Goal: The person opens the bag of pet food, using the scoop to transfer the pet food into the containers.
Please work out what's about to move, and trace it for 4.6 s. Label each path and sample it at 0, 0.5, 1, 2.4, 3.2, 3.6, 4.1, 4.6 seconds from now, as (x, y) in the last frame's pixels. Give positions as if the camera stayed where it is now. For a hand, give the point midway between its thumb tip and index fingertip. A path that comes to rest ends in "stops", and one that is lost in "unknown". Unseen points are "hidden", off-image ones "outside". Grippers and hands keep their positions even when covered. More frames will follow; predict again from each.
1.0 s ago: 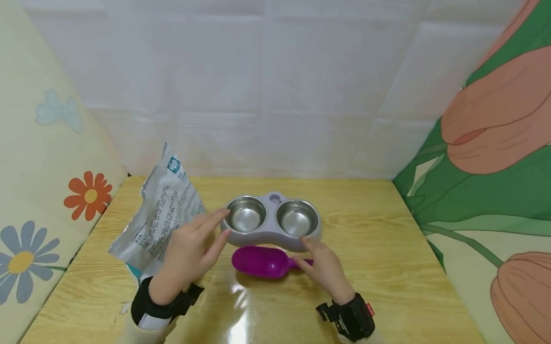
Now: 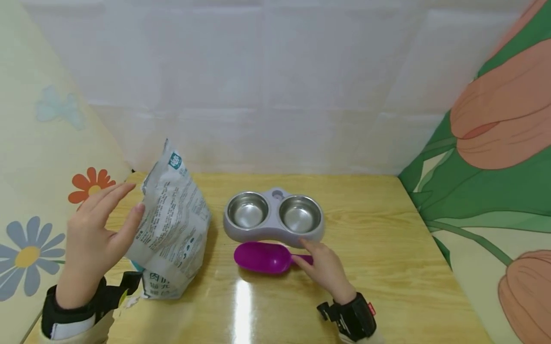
left hand: (149, 195) (143, 203) (153, 206) (183, 210) (184, 216) (184, 220) (180, 217) (187, 217)
right hand: (306, 248) (285, 241) (201, 227) (183, 227) (187, 228) (189, 231) (201, 227) (204, 223)

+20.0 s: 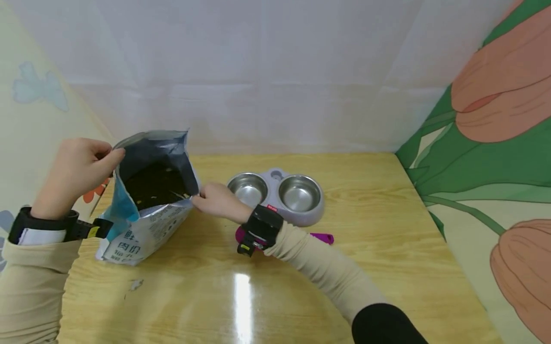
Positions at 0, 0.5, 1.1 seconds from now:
silver and teal pet food bag: (149, 198) (151, 203) (163, 209)
left hand: (123, 161) (129, 171) (157, 188)
right hand: (210, 204) (211, 224) (220, 237)

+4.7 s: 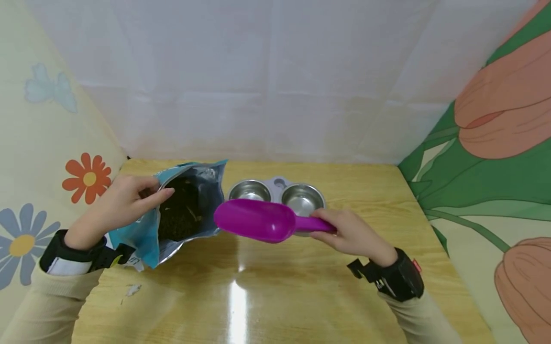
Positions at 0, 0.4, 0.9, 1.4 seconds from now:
purple plastic scoop: (270, 222) (238, 215) (207, 216) (199, 215)
right hand: (321, 231) (288, 220) (256, 216) (234, 218)

